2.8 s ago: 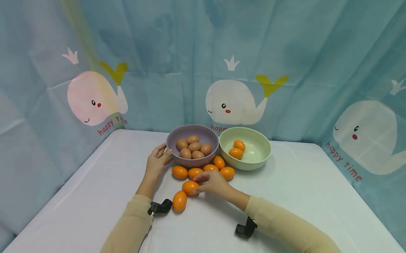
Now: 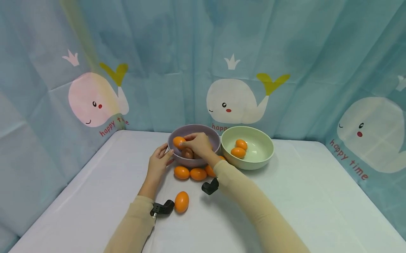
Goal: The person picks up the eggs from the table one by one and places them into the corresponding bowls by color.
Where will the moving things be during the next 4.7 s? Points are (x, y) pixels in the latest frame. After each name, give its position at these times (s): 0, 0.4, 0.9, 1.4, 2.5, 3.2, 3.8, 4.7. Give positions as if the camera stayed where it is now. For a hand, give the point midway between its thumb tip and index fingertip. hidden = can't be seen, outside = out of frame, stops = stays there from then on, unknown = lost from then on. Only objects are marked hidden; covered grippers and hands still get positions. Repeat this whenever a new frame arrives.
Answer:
orange egg: (180, 143) (177, 144) (181, 140) (197, 136) (227, 133) (233, 138) (232, 141) (231, 146)
right hand: (176, 142) (174, 142) (179, 139) (195, 135) (226, 132) (232, 137) (231, 141) (230, 145)

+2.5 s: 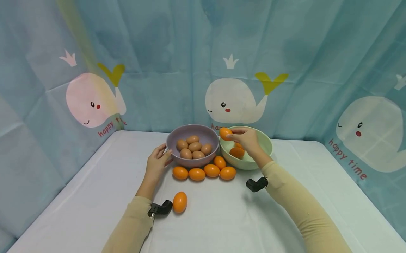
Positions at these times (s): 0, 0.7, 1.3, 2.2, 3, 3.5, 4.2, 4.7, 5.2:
orange egg: (226, 134) (232, 138) (231, 141) (230, 146) stops
right hand: (225, 132) (231, 137) (230, 141) (229, 145) (219, 144) (204, 165) (184, 191) (178, 198) (173, 202)

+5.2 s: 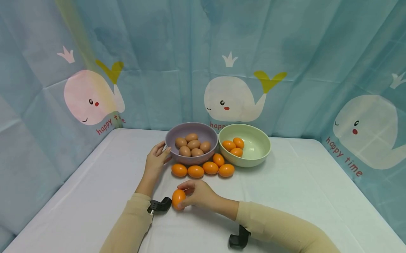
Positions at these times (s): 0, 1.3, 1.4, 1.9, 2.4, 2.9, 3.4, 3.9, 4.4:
orange egg: (179, 199) (217, 161) (221, 158) (239, 146) (245, 143) (245, 144) (243, 146) stops
right hand: (173, 199) (213, 160) (217, 157) (236, 145) (242, 141) (241, 141) (240, 144) (239, 147) (242, 140)

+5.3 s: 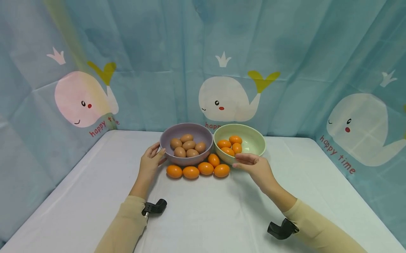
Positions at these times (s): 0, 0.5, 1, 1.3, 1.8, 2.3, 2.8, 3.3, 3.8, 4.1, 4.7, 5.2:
orange egg: (221, 171) (221, 171) (221, 171) (221, 171) (221, 171) (222, 171) (221, 171) (221, 163) (222, 150) (227, 139) (228, 134) (227, 134)
right hand: (231, 161) (227, 171) (223, 172) (221, 171) (220, 170) (220, 171) (219, 171) (220, 163) (221, 149) (225, 139) (227, 133) (224, 133)

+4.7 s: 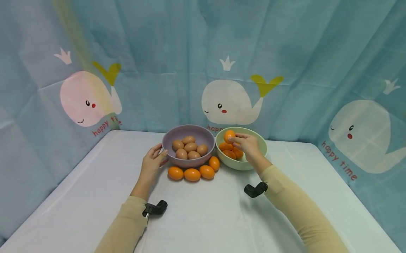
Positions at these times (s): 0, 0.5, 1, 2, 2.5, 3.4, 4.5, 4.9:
orange egg: (230, 137) (228, 137) (228, 138) (227, 145) stops
right hand: (229, 136) (226, 136) (226, 137) (225, 139) (215, 151) (205, 168) (203, 172) (204, 173)

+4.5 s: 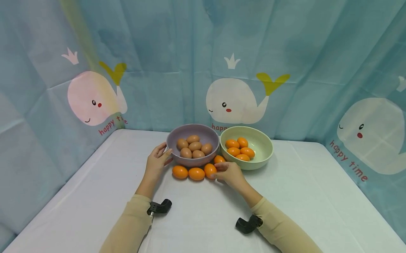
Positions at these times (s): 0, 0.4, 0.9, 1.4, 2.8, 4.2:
orange egg: (211, 171) (210, 171) (211, 169) (220, 156) (233, 148) (231, 151)
right hand: (208, 172) (208, 172) (211, 169) (221, 156) (231, 149) (229, 152)

